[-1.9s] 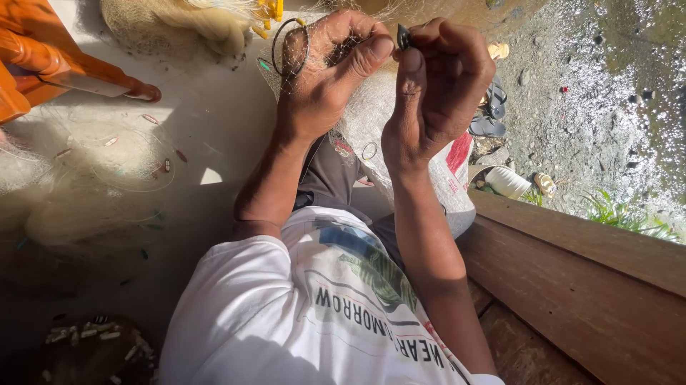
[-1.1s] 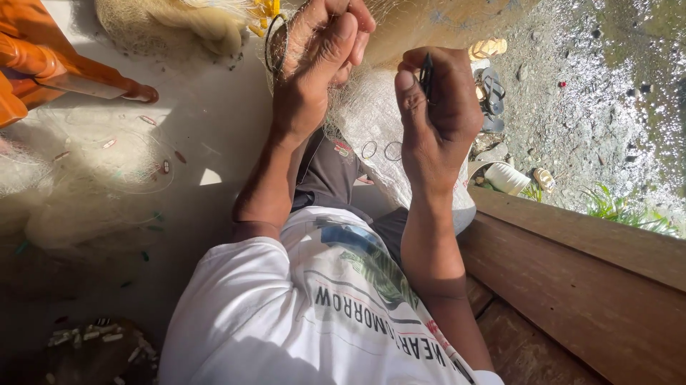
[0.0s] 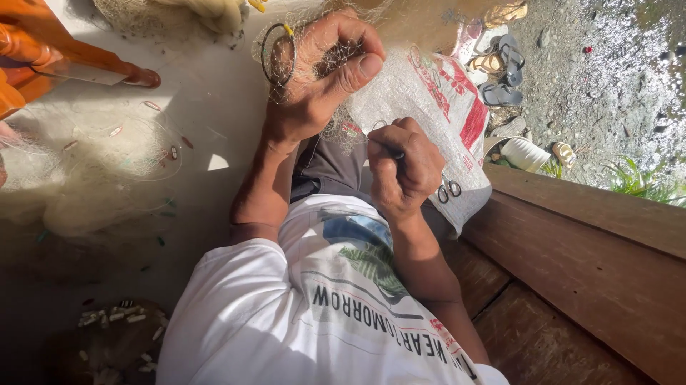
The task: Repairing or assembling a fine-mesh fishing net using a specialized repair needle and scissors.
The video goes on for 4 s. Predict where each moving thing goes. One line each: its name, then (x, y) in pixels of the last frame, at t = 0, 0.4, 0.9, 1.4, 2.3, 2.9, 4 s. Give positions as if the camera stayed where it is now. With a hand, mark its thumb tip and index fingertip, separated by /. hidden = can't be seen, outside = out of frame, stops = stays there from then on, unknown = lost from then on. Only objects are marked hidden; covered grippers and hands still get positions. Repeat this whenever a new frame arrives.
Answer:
fine-mesh fishing net: (322, 60) (323, 56) (358, 44) (359, 38) (310, 34) (312, 44) (323, 52)
dark netting needle: (398, 156) (432, 136) (515, 97) (484, 86) (448, 48) hidden (396, 58)
left hand: (377, 65)/(377, 59) (369, 53)/(371, 50) (406, 34)/(414, 18) (412, 35)/(412, 31) (370, 52)/(336, 40) (372, 63)/(332, 46) (390, 74)/(356, 53)
right hand: (378, 153)/(370, 139) (410, 132)/(408, 127) (485, 81)/(484, 72) (439, 64)/(447, 60) (422, 46)/(413, 56) (483, 67)/(473, 51) (404, 58)/(405, 39)

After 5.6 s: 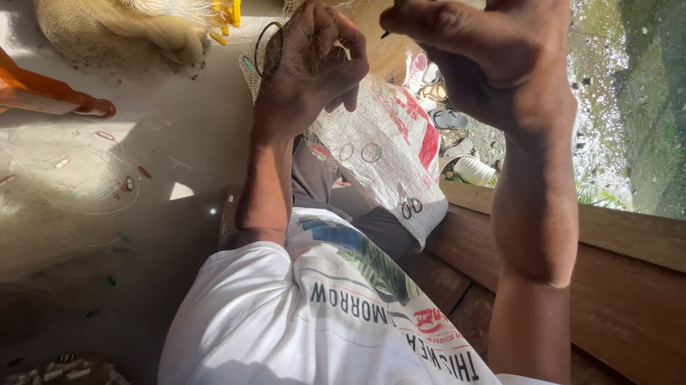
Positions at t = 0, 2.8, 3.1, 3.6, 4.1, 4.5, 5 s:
fine-mesh fishing net: (305, 56) (301, 41) (305, 48) (310, 52) (313, 58) (315, 61) (324, 64)
dark netting needle: (394, 24) hidden hidden (477, 21) (456, 61) (442, 90) (393, 129)
left hand: (365, 73)/(323, 54) (358, 54)/(326, 53) (365, 62)/(347, 57) (372, 70)/(344, 58) (368, 73)/(350, 61) (368, 76)/(343, 71) (361, 81)/(355, 69)

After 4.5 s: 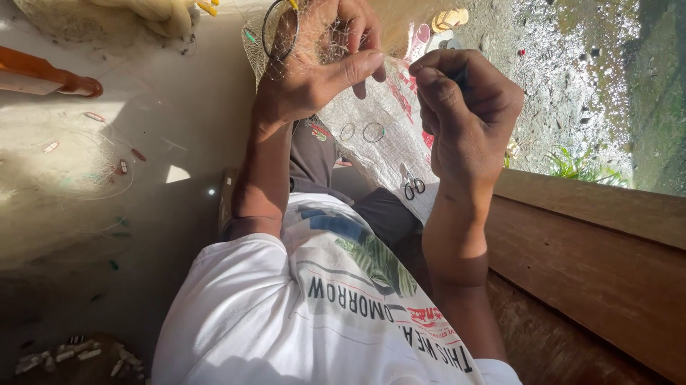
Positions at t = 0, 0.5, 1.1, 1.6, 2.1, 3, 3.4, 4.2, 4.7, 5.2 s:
fine-mesh fishing net: (319, 43) (330, 48) (328, 48) (320, 52) (319, 53) (321, 52) (317, 52) (320, 52) (318, 48) (335, 50)
dark netting needle: (461, 78) (404, 121) (421, 98) (417, 59) (420, 65) (392, 62) (423, 64) (414, 54) (511, 95) (438, 73)
left hand: (379, 61)/(351, 55) (372, 67)/(365, 54) (386, 52)/(362, 44) (382, 47)/(354, 42) (382, 46)/(356, 40) (379, 51)/(361, 36) (374, 44)/(355, 39) (382, 51)/(362, 40) (372, 50)/(353, 35) (396, 62)/(359, 43)
right hand: (428, 80)/(420, 70) (381, 107)/(389, 74) (405, 109)/(412, 61) (414, 64)/(413, 37) (412, 62)/(418, 41) (385, 86)/(389, 75) (420, 57)/(412, 61) (402, 56)/(413, 32) (533, 108)/(552, 86) (408, 70)/(422, 55)

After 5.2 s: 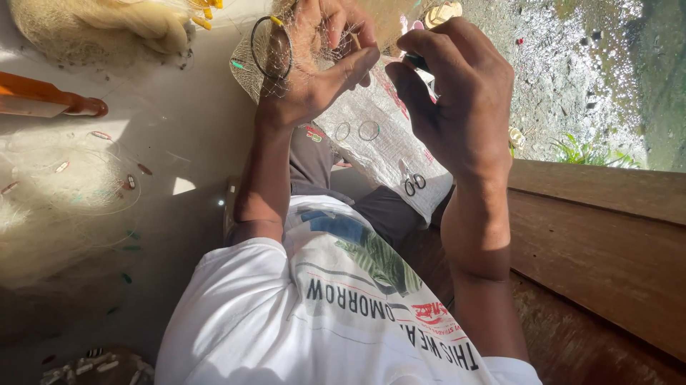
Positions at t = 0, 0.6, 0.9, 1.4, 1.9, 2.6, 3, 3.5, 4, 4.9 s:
fine-mesh fishing net: (313, 48) (313, 47) (312, 48) (313, 51) (311, 52) (307, 60) (306, 46) (298, 45) (300, 50) (290, 44)
dark netting needle: (418, 62) (442, 90) (448, 104) (405, 122) (457, 70) (485, 63) (463, 62) (458, 56) (456, 54) (470, 88)
left hand: (376, 55)/(336, 39) (374, 64)/(337, 46) (372, 66)/(330, 48) (373, 65)/(336, 48) (369, 64)/(343, 51) (356, 68)/(342, 63) (368, 53)/(337, 44) (365, 31)/(351, 18) (360, 36)/(329, 49) (358, 39)/(322, 39)
right hand: (388, 62)/(399, 46) (408, 90)/(406, 86) (404, 100)/(404, 93) (381, 108)/(376, 108) (427, 78)/(421, 72) (456, 72)/(449, 73) (436, 70)/(429, 66) (430, 65)/(421, 61) (427, 65)/(419, 61) (477, 80)/(476, 47)

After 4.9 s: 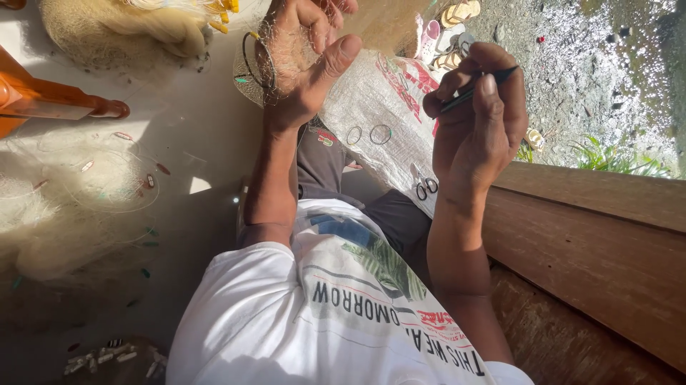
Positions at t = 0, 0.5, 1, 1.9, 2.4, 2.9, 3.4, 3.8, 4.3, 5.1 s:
fine-mesh fishing net: (292, 51) (297, 40) (329, 57) (283, 41) (280, 42) (289, 41) (290, 40) (307, 36) (314, 33) (318, 38)
dark netting needle: (474, 91) (438, 48) (445, 46) (447, 61) (442, 32) (442, 41) (399, 78) (437, 101) (428, 91) (416, 76)
left hand: (359, 45)/(323, 46) (323, 22)/(321, 30) (325, 0)/(341, 5) (339, 19)/(348, 19) (312, 6)/(323, 11) (305, 0)/(314, 14) (311, 6)/(322, 23) (322, 2)/(330, 24) (345, 8)/(347, 35) outside/(336, 27)
right hand: (480, 82)/(479, 49) (394, 50)/(403, 14) (411, 42)/(407, 38) (404, 43)/(418, 5) (395, 16)/(401, 6) (398, 30)/(404, 42) (397, 22)/(358, 30) (418, 74)/(412, 86) (383, 27)/outside (398, 13)/(409, 16)

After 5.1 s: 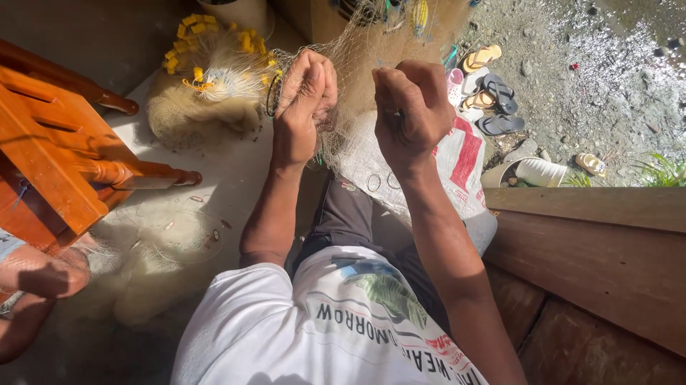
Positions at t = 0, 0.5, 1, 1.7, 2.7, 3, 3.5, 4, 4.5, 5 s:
fine-mesh fishing net: (316, 96) (312, 98) (313, 98) (319, 105) (336, 102) (327, 105) (326, 111) (337, 105) (328, 105) (322, 108)
dark netting needle: (399, 113) (397, 113) (399, 108) (433, 111) hidden hidden (365, 118) (378, 135) (368, 134) (363, 139)
small black-handled scissors: (465, 227) (465, 227) (465, 227) (465, 227) (465, 227) (465, 227) (465, 227) (455, 225) (450, 224) (470, 214)
left hand: (319, 66)/(329, 87) (316, 63)/(330, 83) (313, 60)/(335, 72) (353, 96)/(336, 92) (359, 100)/(362, 87) (359, 107)/(360, 91) (355, 112)/(360, 94) (366, 104)/(358, 86) (368, 108)/(361, 89) (361, 116)/(350, 97)
right hand: (378, 70)/(382, 71) (379, 68)/(378, 71) (377, 66)/(379, 66) (398, 76)/(410, 75) (441, 172)/(454, 128) (397, 158)/(402, 139) (364, 135)/(372, 124) (459, 205)/(462, 196) (452, 233)/(456, 222) (465, 228)/(475, 204)

